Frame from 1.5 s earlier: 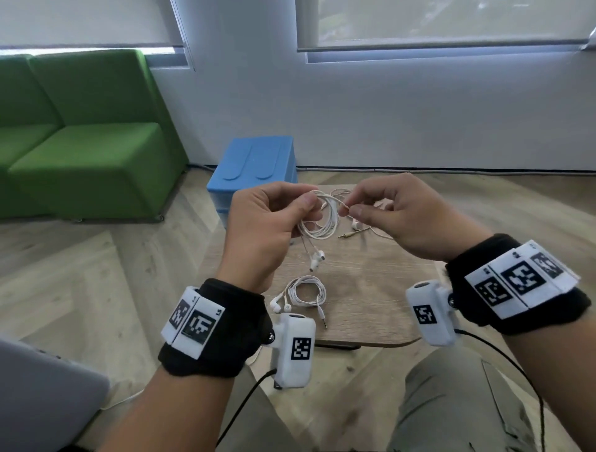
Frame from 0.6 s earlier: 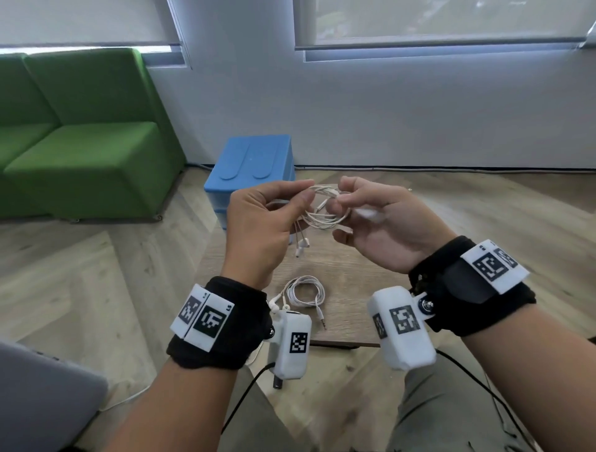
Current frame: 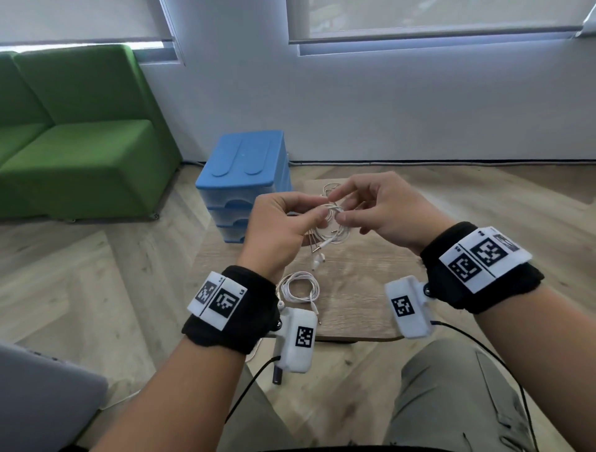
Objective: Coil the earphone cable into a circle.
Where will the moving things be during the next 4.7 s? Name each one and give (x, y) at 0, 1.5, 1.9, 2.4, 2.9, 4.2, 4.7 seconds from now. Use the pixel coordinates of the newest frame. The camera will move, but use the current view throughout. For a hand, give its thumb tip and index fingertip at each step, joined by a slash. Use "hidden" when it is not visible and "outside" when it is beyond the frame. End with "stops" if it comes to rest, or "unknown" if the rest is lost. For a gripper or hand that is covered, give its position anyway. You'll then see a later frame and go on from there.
white earphones: (326, 228) (336, 267) stops
cream earphones with gold plug: (330, 190) (330, 190) (330, 190) (362, 191) (384, 189) (377, 139) (367, 151)
left hand: (326, 212)/(328, 203) (332, 253)/(329, 249) (333, 251)/(329, 250) (332, 230)/(328, 213) (322, 212)/(325, 215) (335, 95)/(358, 110) (333, 105)/(334, 86)
right hand: (338, 218)/(333, 203) (348, 248)/(344, 248) (352, 243)/(347, 242) (376, 221)/(374, 220) (374, 222)/(369, 223) (391, 92)/(389, 118) (346, 112)/(338, 78)

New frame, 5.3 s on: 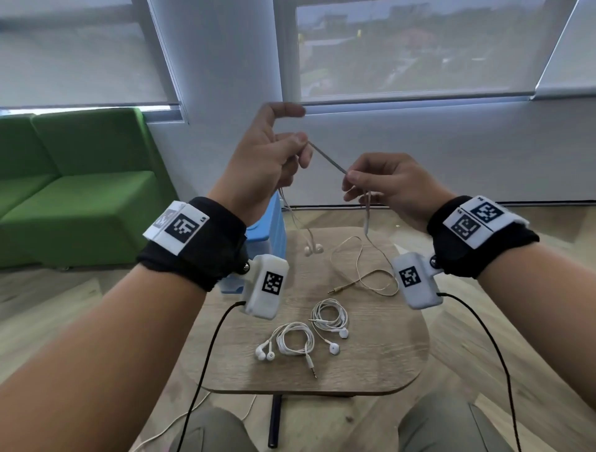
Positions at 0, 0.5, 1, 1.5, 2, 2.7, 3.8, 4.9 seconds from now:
cream earphones with gold plug: (359, 216) (358, 200) (365, 191) (362, 194) (331, 189) (335, 187) (329, 197) (323, 170)
left hand: (297, 141)/(301, 121) (276, 134)/(282, 114) (304, 163)/(307, 178) (294, 146)/(304, 167) (300, 149)/(320, 188) (304, 165)/(308, 189) (299, 169)/(325, 176) (304, 159)/(314, 185)
right hand: (349, 177)/(349, 184) (359, 190)/(360, 199) (357, 174)/(351, 188) (357, 188)/(354, 198) (326, 160)/(320, 176) (352, 146)/(344, 165) (321, 161)/(336, 183) (322, 176)/(313, 156)

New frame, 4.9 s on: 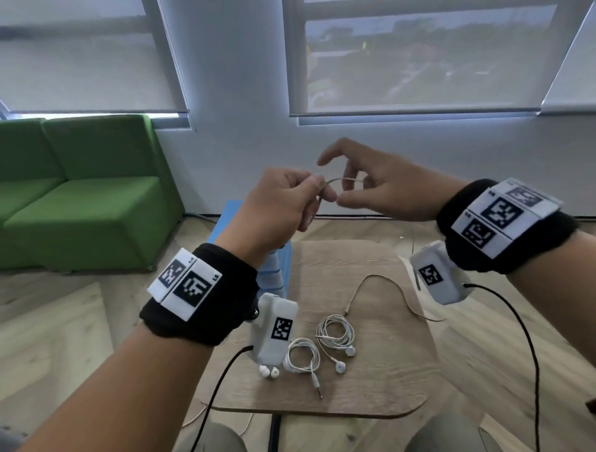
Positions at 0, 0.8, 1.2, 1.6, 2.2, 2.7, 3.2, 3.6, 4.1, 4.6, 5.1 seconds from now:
cream earphones with gold plug: (335, 186) (314, 172) (334, 159) (320, 175) (309, 150) (303, 157) (322, 193) (299, 181) (324, 200) (309, 193) (302, 260)
left hand: (316, 175)/(326, 202) (284, 122)/(311, 125) (327, 143)/(337, 163) (315, 138)/(337, 156) (308, 122)/(331, 141) (296, 123)/(315, 127) (316, 168)/(335, 188) (299, 166)/(314, 168) (313, 179)/(340, 191) (303, 175)/(320, 182) (306, 240)/(314, 254)
right hand: (334, 193)/(324, 172) (339, 196)/(338, 215) (350, 152)/(364, 174) (337, 149)/(354, 170) (330, 112)/(341, 131) (321, 196)/(332, 213) (343, 155)/(358, 173) (321, 224)/(336, 239) (328, 162)/(339, 167) (321, 165)/(306, 190) (308, 252)/(319, 267)

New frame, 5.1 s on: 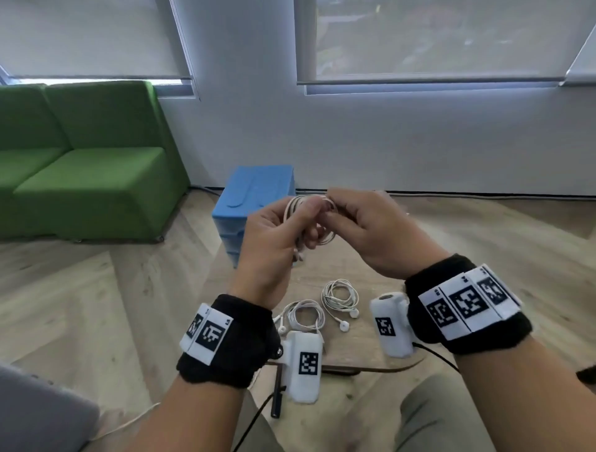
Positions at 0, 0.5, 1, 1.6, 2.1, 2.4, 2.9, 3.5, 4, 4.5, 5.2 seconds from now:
cream earphones with gold plug: (311, 219) (305, 239) (328, 254) (326, 247) (327, 244) (324, 251) (329, 251) (334, 247) (330, 241) (336, 238) (339, 240)
left hand: (316, 199)/(323, 214) (301, 216)/(303, 240) (324, 239)/(324, 222) (316, 232)/(318, 219) (318, 225)/(318, 213) (318, 232)/(320, 220) (316, 237)/(319, 222) (323, 230)/(324, 218) (319, 228)/(320, 216) (322, 224)/(323, 211) (335, 224)/(335, 220)
right hand: (318, 212)/(328, 227) (311, 235)/(322, 243) (325, 237)/(338, 248) (347, 226)/(335, 229) (343, 211)/(327, 228) (329, 251)/(333, 219) (340, 242)/(345, 219) (332, 251)/(344, 214) (343, 237)/(345, 218) (352, 235)/(349, 214) (345, 238)/(343, 227)

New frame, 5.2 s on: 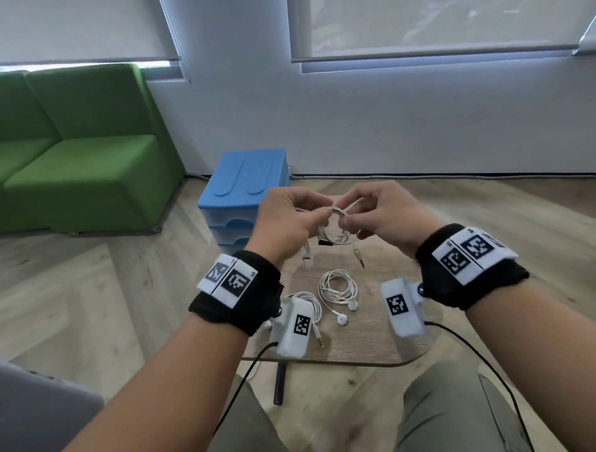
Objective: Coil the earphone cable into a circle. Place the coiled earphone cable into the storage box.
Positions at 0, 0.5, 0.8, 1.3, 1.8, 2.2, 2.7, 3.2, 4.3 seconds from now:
cream earphones with gold plug: (334, 228) (339, 240) (341, 243) (340, 243) (341, 244) (305, 272) stops
clear plastic drawer: (230, 216) (230, 216) (230, 216) (230, 216) (230, 216) (230, 216) (230, 216) (221, 224) (189, 276)
left hand: (331, 211)/(331, 207) (333, 236)/(327, 230) (333, 239)/(329, 237) (331, 237)/(328, 230) (334, 231)/(326, 223) (332, 186)/(340, 178) (214, 214)/(203, 213) (224, 207)/(214, 209) (178, 261)/(188, 238)
right hand: (342, 226)/(340, 215) (348, 243)/(354, 233) (346, 244)/(354, 236) (350, 243)/(351, 237) (351, 243)/(353, 235) (348, 212)/(343, 199) (236, 178)/(238, 165) (242, 189)/(245, 169) (244, 190)/(246, 170)

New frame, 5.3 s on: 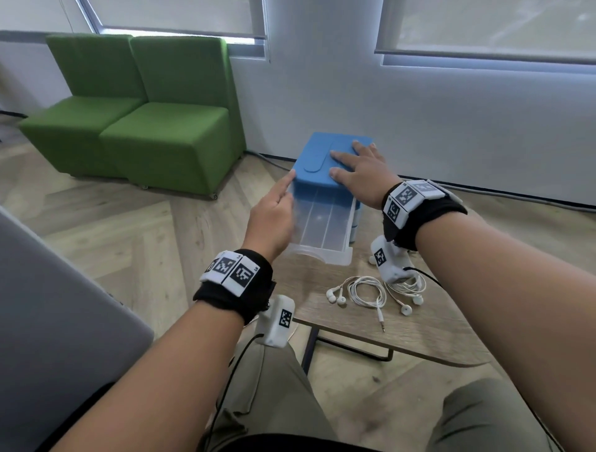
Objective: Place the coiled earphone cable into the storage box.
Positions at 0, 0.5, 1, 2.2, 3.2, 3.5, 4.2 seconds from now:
cream earphones with gold plug: (372, 259) (372, 259) (404, 243) (321, 201) (307, 213) (315, 205) (311, 199)
right hand: (332, 169)/(334, 150) (418, 232)/(409, 221) (410, 230)/(410, 227) (329, 187)/(332, 189) (314, 212)/(324, 207) (332, 194)/(337, 191) (330, 190)/(338, 189)

